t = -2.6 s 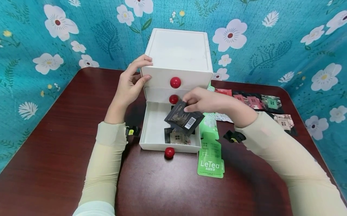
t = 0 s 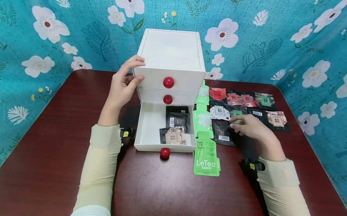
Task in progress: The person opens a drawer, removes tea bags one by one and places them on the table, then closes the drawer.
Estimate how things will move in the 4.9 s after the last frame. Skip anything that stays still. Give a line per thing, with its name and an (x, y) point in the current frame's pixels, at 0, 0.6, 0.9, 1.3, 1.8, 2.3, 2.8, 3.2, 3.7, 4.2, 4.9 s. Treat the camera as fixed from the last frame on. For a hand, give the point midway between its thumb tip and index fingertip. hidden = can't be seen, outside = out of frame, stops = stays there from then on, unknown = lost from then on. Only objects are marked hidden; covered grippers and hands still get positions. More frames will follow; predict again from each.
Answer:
pink floral tea bag: (173, 136) (173, 136) (173, 136) (173, 136) (173, 136) (173, 136) (173, 136) (172, 132) (176, 122) (193, 120) (219, 118)
right hand: (233, 123) (215, 115) (192, 113) (172, 120) (172, 127) (173, 127) (174, 129) (176, 125) (181, 114) (200, 113) (228, 112)

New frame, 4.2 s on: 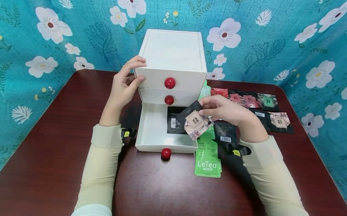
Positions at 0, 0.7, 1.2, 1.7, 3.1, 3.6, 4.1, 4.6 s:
pink floral tea bag: (194, 121) (221, 119) (246, 118) hidden (248, 138) (251, 142) stops
right hand: (201, 114) (230, 113) (257, 113) unknown

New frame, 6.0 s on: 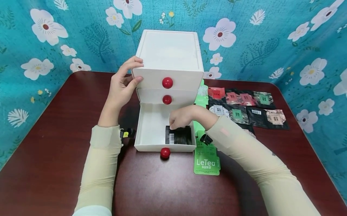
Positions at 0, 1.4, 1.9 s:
black tea bag with barcode: (178, 135) (178, 132) (182, 126)
right hand: (178, 129) (181, 127) (187, 121)

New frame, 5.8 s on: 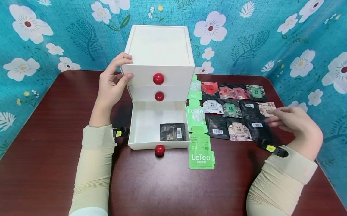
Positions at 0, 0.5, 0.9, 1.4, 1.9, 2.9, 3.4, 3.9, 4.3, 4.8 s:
black tea bag with barcode: (173, 132) (173, 132) (173, 132) (173, 132) (173, 132) (171, 132) (171, 134) (173, 134) (172, 130) (175, 125)
right hand: (275, 109) (229, 92) (191, 100) (169, 112) (165, 120) (166, 125) (171, 132) (174, 131) (178, 126) (182, 121)

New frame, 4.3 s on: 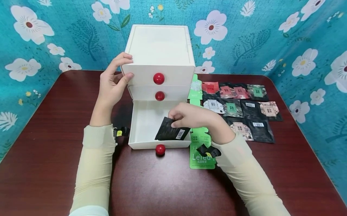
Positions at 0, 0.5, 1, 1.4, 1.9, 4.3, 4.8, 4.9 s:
black tea bag with barcode: (172, 130) (175, 125) (181, 116) (194, 109) (226, 99) hidden (282, 132) (282, 132)
right hand: (178, 126) (182, 121) (187, 112) (202, 105) (233, 93) unknown

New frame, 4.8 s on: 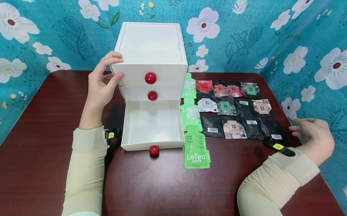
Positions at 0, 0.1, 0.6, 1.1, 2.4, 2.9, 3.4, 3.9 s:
white drawer with red knob: (153, 128) (153, 128) (153, 128) (153, 128) (152, 128) (152, 119) (152, 110) (153, 106)
right hand: (303, 119) (303, 114) (263, 82) (187, 105) (155, 154) (155, 139) (156, 121) (157, 114)

